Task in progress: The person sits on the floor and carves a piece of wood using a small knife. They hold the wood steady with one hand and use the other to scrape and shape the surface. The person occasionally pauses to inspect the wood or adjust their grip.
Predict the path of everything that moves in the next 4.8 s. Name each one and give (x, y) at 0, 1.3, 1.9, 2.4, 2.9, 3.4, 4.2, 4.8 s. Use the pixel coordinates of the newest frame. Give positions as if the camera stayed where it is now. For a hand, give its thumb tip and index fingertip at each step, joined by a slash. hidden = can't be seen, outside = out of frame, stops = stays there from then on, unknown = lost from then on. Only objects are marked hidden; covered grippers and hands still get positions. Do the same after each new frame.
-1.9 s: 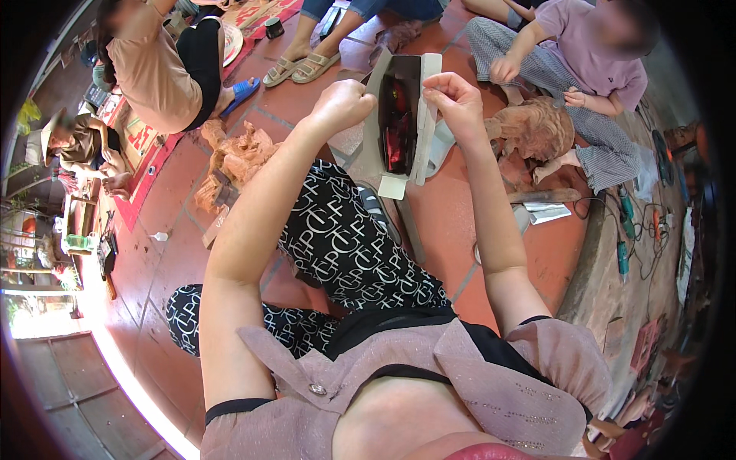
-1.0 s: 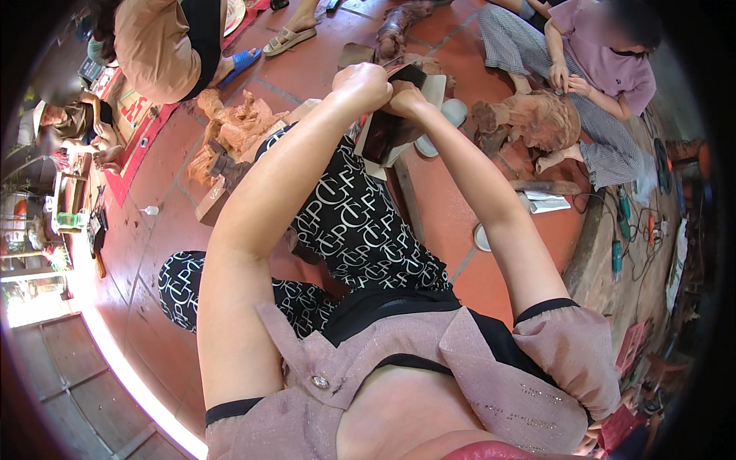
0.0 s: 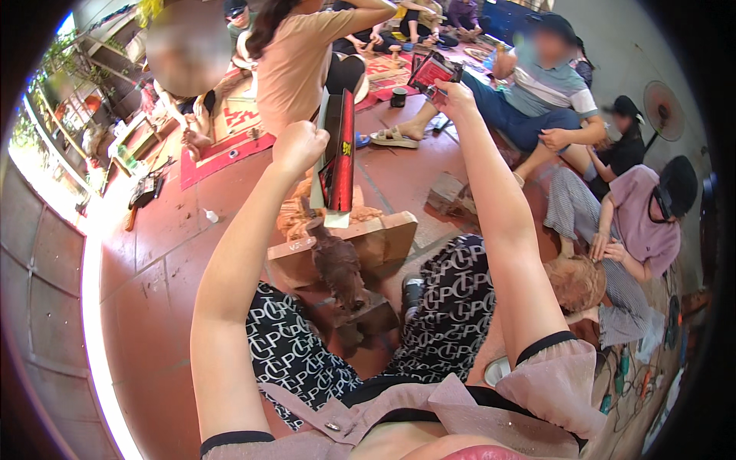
red and black cardboard box: (336, 155) (314, 154) (360, 147) (379, 173) (379, 187) (388, 183) (408, 194) (391, 184)
red and black sachets: (434, 74) (367, 91) (389, 90) (386, 140) (378, 160) (388, 161) (369, 170) (375, 198)
flat steel carving knife: hidden hidden (342, 114) hidden hidden hidden (347, 160) hidden
left hand: (323, 134)/(313, 144) (298, 138)/(291, 150) (346, 131)/(337, 137) (370, 160)/(365, 168) (373, 169)/(369, 181) (376, 167)/(371, 181) (359, 160)/(356, 161) (375, 182)/(383, 170)
right hand: (435, 80)/(439, 76) (375, 92)/(381, 71) (397, 89)/(403, 81) (388, 132)/(392, 124) (378, 166)/(385, 160) (395, 150)/(392, 145) (417, 201)/(430, 198) (404, 193)/(407, 190)

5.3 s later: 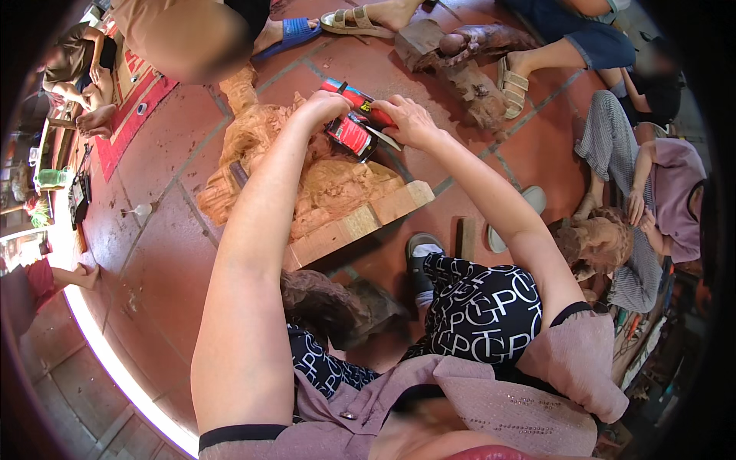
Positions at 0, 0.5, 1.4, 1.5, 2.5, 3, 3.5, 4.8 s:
red and black cardboard box: (361, 109) (355, 106) (364, 109) (364, 108) (358, 109) (367, 128) stops
red and black sachets: (351, 136) (352, 139) (353, 143) (353, 143) (346, 140) (363, 85) (370, 71) (279, 127)
flat steel carving knife: hidden hidden hidden hidden (324, 103) (311, 63) (292, 63) (320, 292)
left hand: (343, 115)/(354, 107) (341, 117)/(353, 112) (341, 122)/(348, 122) (341, 122)/(348, 122) (332, 123)/(347, 115) (329, 83)/(340, 68) (343, 73)/(337, 63) (321, 315)/(339, 278)
right hand: (388, 128)/(373, 107) (382, 125)/(372, 100) (392, 129)/(387, 117) (390, 131)/(388, 120) (387, 127)/(387, 124) (417, 65)/(408, 65) (395, 70)/(385, 60) (313, 120)/(299, 109)

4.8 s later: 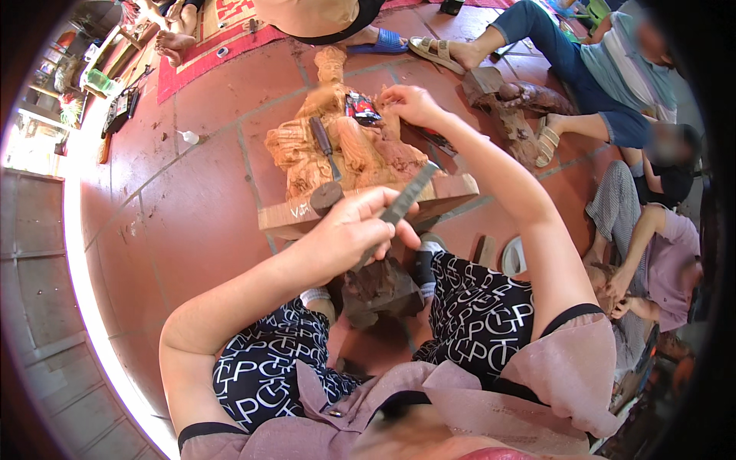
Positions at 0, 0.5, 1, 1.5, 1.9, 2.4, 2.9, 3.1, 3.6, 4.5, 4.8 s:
flat steel carving knife: (397, 212) (367, 216) (438, 203) (620, 208) (492, 271) (429, 325) (394, 290) (385, 285) (376, 277) stops
left hand: (394, 229)/(413, 207) (386, 231)/(380, 219) (419, 218)/(419, 199) (341, 248)/(337, 204) (436, 303)/(445, 274) (423, 349)/(429, 343) (392, 310)/(381, 288) (391, 290)/(393, 288) (380, 274)/(385, 276) stops
right hand: (392, 110)/(383, 98) (405, 245)/(401, 255) (424, 259)/(426, 257) (596, 218)/(584, 198) (496, 300)/(494, 288) (451, 298)/(448, 288) (395, 276)/(397, 281) (385, 276)/(387, 280) (373, 248)/(367, 255) stops

